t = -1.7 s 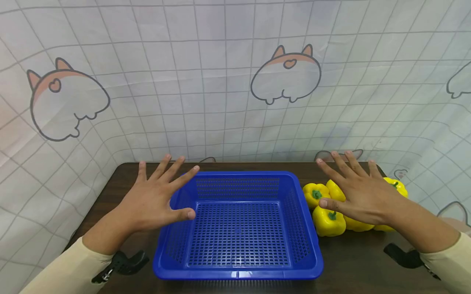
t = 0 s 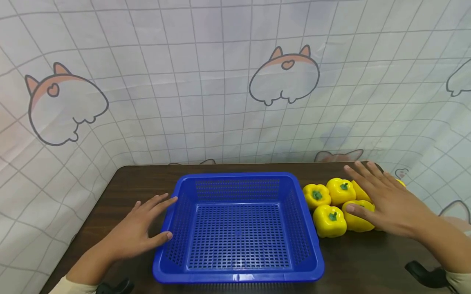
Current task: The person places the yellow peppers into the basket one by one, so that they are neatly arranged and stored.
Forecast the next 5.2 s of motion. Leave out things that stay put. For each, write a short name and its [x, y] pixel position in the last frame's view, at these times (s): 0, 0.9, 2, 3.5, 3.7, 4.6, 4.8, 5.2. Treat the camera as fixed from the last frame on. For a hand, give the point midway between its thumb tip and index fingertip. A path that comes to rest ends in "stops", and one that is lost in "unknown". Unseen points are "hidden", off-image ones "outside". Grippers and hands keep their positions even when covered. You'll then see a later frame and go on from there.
yellow bell pepper: [387, 222] [387, 222] [387, 222] [390, 216] [390, 216] [397, 198] [393, 193] [382, 188]
right hand: [342, 184] [362, 188] [384, 202] [385, 212] [386, 212] [394, 193] [390, 188] [380, 183]

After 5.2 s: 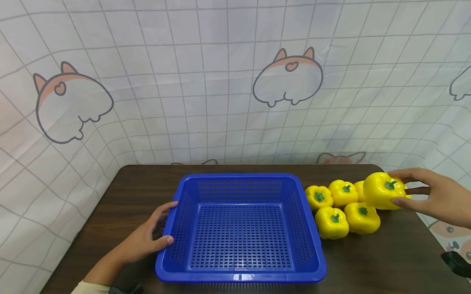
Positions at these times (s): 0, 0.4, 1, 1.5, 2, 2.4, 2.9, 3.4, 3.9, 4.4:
yellow bell pepper: [383, 191] [368, 186] [350, 182] [333, 179] [320, 177] [310, 175] [298, 176] [287, 176] [276, 178] [264, 178]
right hand: [383, 185] [369, 179] [350, 177] [334, 175] [321, 172] [312, 171] [300, 171] [290, 172] [278, 172] [267, 173]

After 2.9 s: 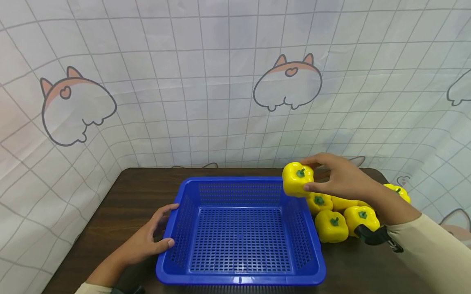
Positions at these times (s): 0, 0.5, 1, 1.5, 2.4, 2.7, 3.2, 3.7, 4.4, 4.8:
yellow bell pepper: [297, 180] [287, 180] [276, 181] [264, 181] [248, 183] [242, 185] [234, 189] [225, 193] [216, 198] [211, 200]
right hand: [299, 175] [290, 175] [278, 176] [267, 177] [251, 178] [245, 180] [236, 183] [228, 187] [218, 191] [214, 193]

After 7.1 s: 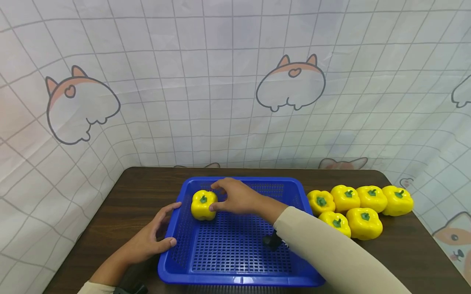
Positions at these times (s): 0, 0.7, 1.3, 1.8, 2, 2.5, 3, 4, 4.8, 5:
right hand: [211, 196] [232, 187] [251, 182] [271, 181] [279, 182] [294, 186] [308, 189] [338, 195] [354, 205] [355, 205]

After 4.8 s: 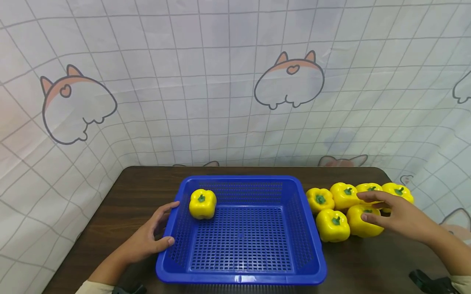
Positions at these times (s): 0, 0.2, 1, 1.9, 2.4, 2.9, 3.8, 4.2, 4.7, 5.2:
yellow bell pepper: [364, 221] [364, 221] [364, 221] [363, 221] [364, 219] [368, 211] [363, 193] [357, 188] [344, 185] [334, 182]
right hand: [354, 202] [354, 203] [360, 210] [361, 215] [363, 211] [367, 204] [364, 186] [355, 180] [342, 180] [330, 179]

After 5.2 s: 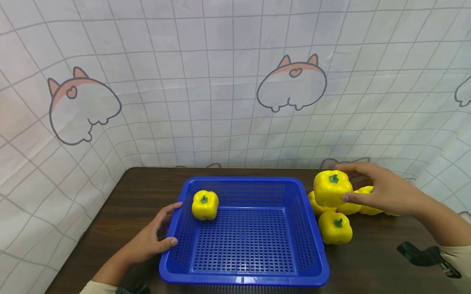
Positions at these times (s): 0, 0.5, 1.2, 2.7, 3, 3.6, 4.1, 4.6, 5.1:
yellow bell pepper: [333, 189] [320, 189] [301, 191] [269, 193] [263, 193] [254, 197] [247, 201] [240, 204] [233, 209]
right hand: [333, 182] [321, 182] [302, 184] [271, 187] [267, 188] [257, 191] [250, 195] [243, 198] [236, 203]

